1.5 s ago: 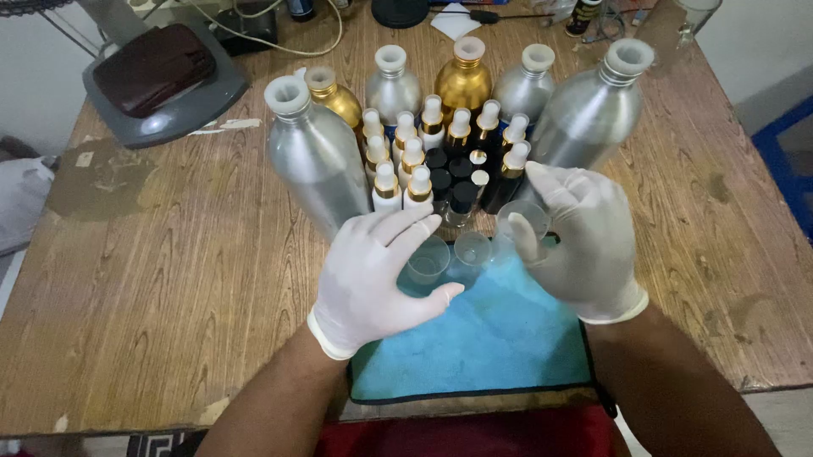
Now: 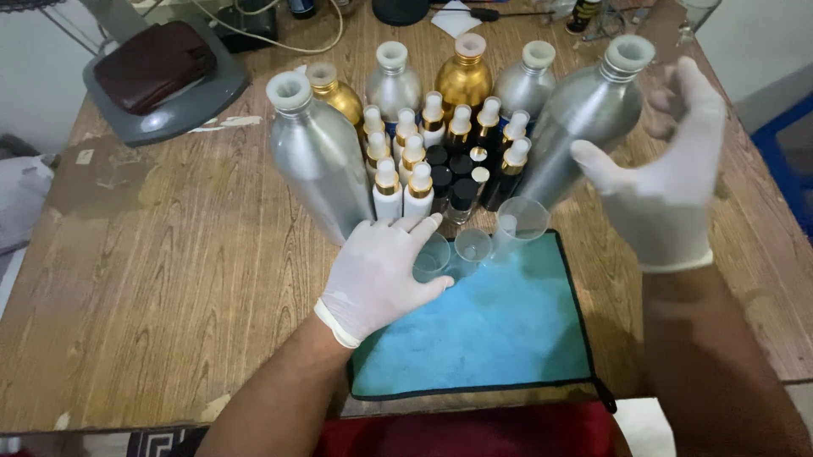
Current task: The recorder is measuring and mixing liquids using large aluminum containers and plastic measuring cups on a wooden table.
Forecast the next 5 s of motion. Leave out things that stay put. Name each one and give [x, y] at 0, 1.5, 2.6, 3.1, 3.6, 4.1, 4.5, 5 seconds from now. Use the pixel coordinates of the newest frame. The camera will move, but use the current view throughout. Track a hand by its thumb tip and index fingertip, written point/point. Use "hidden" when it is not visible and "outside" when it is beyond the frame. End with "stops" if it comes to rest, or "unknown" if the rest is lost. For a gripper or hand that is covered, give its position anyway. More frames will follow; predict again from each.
large silver aluminum bottle: [584, 121] [661, 234] [646, 291] [630, 301] [639, 297] [643, 300] [638, 301] [637, 278]
white plastic bottle plug: [629, 52] [762, 169] [685, 245] [684, 250] [701, 263] hidden hidden hidden
left hand: [448, 284]/[438, 219] [510, 287]/[511, 216] [686, 267]/[788, 173] [686, 291]/[743, 169] [722, 306]/[770, 221] [666, 307]/[782, 269] [682, 275]/[663, 259] [643, 283]/[620, 284]
right hand: [588, 154]/[688, 80] [635, 268]/[695, 174] [599, 326]/[652, 203] [582, 324]/[637, 215] [569, 329]/[610, 228] [616, 263]/[598, 214] [574, 326]/[598, 275] [596, 329]/[645, 220]

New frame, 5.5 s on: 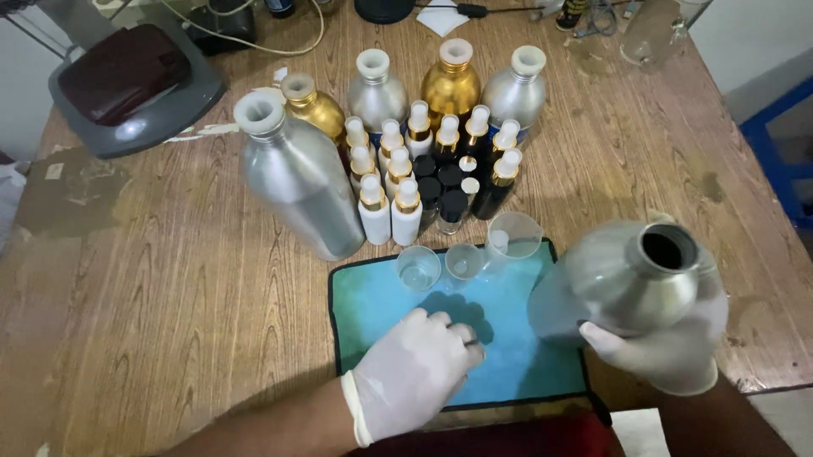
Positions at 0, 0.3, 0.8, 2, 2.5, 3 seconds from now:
large silver aluminum bottle: [620, 286] [618, 289] [596, 291] [587, 292] [548, 303] [537, 300]
small clear plastic measuring cup: [462, 264] [462, 264] [462, 264] [437, 294] stops
left hand: [458, 382]/[475, 365] [460, 393]/[460, 365] [464, 303]/[447, 242] [444, 326]/[421, 251] [448, 327]/[427, 270] [444, 325]/[426, 267]
right hand: [590, 328]/[663, 230] [591, 335]/[654, 233] [569, 346]/[629, 230] [561, 351]/[611, 226] [536, 357]/[540, 236] [533, 357]/[531, 234]

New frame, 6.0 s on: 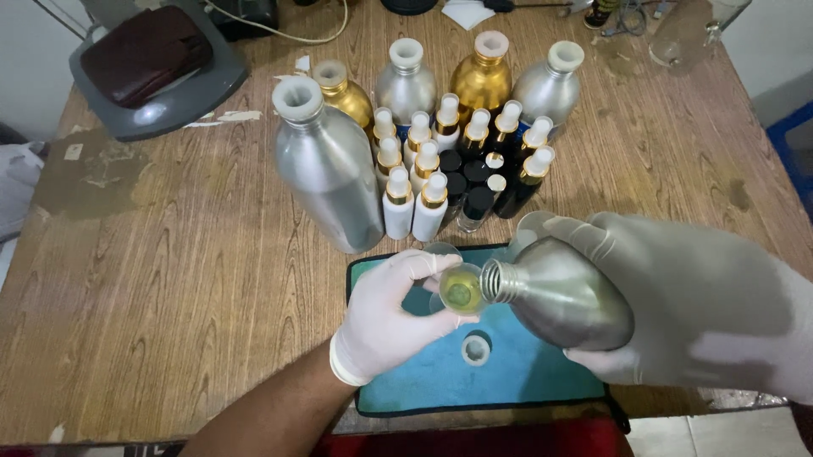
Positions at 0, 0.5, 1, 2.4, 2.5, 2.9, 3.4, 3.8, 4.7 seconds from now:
large silver aluminum bottle: hidden [583, 294] hidden [625, 137] [621, 137] stops
small clear plastic measuring cup: [461, 289] [460, 293] [445, 277] [414, 247] [415, 249] [418, 254] [419, 257] [422, 257] hidden
left hand: [471, 321]/[454, 259] [469, 323]/[453, 261] [455, 306]/[438, 250] [416, 266]/[408, 220] [417, 269]/[413, 223] [419, 265]/[420, 226] [420, 274]/[430, 233] [418, 272]/[423, 247] [414, 267]/[433, 247]

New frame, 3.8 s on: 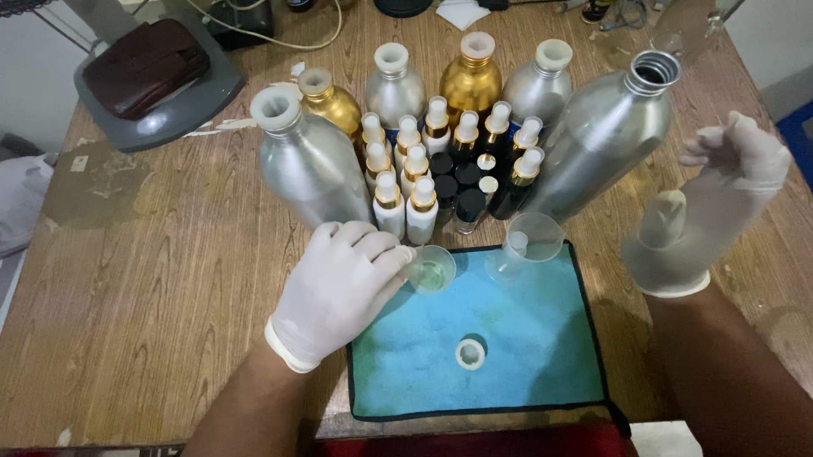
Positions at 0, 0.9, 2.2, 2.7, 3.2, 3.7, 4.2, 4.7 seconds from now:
small clear plastic measuring cup: [406, 264] hidden hidden hidden hidden hidden [422, 266] [426, 278]
clear plastic beaker with spout: [431, 269] [431, 269] [431, 269] [431, 269] [427, 272] [431, 269] [459, 269] [467, 273]
tall clear plastic measuring cylinder: [526, 244] [522, 239] [506, 213] stops
left hand: [403, 279]/[407, 254] [399, 274]/[417, 254] [409, 273]/[418, 252] [407, 275]/[415, 249] [405, 273]/[415, 249] [407, 275]/[417, 246] [414, 281]/[420, 246] [422, 295]/[415, 257]
right hand: [670, 188]/[737, 121] [521, 272]/[527, 202] [502, 234]/[513, 180] [494, 278]/[495, 249] [460, 285]/[458, 278] [463, 283]/[462, 277] [489, 291]/[493, 285] [490, 304]/[497, 282]

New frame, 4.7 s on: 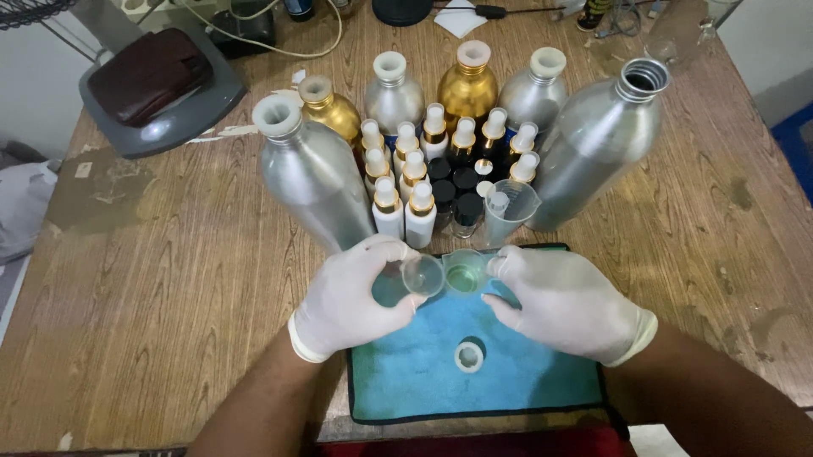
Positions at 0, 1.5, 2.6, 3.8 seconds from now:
white plastic bottle plug: [467, 355] [709, 70] [665, 50] [659, 63]
left hand: [420, 295]/[413, 258] [377, 374]/[381, 303] [405, 337]/[413, 278] [395, 289]/[390, 242]
right hand: [487, 304]/[494, 282] [691, 88]/[701, 58] [643, 69]/outside [637, 87]/[652, 16]

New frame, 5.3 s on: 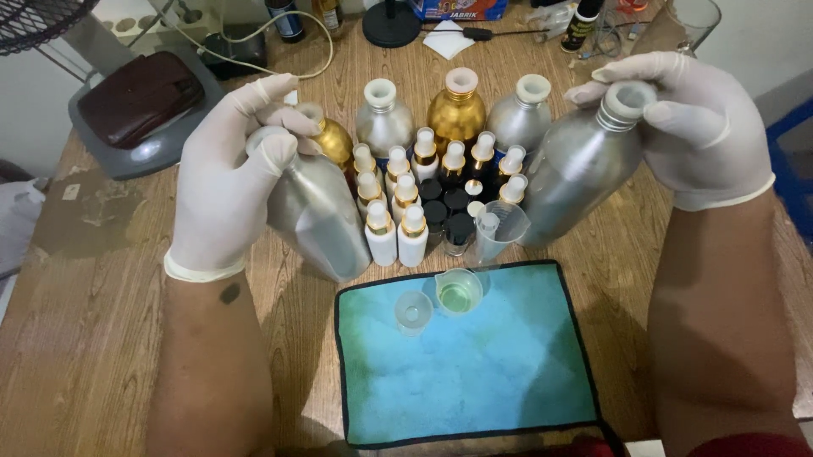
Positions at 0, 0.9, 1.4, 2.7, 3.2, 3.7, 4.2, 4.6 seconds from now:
white plastic bottle plug: [267, 141] [267, 142] [269, 141] [265, 146] [267, 146] [272, 142] [272, 143] [253, 122]
left hand: [291, 138]/[287, 85] [287, 145]/[290, 107] [281, 142]/[291, 122] [275, 165]/[284, 124] [291, 162]/[282, 128] [298, 158]/[279, 127] [280, 162]/[301, 126] [294, 156]/[264, 103]
right hand: [638, 109]/[610, 74] [621, 108]/[613, 75] [614, 120]/[613, 83] [463, 212]/[453, 174] [468, 209]/[454, 159] [472, 208]/[458, 156] [474, 208]/[464, 157] [477, 213]/[469, 155]

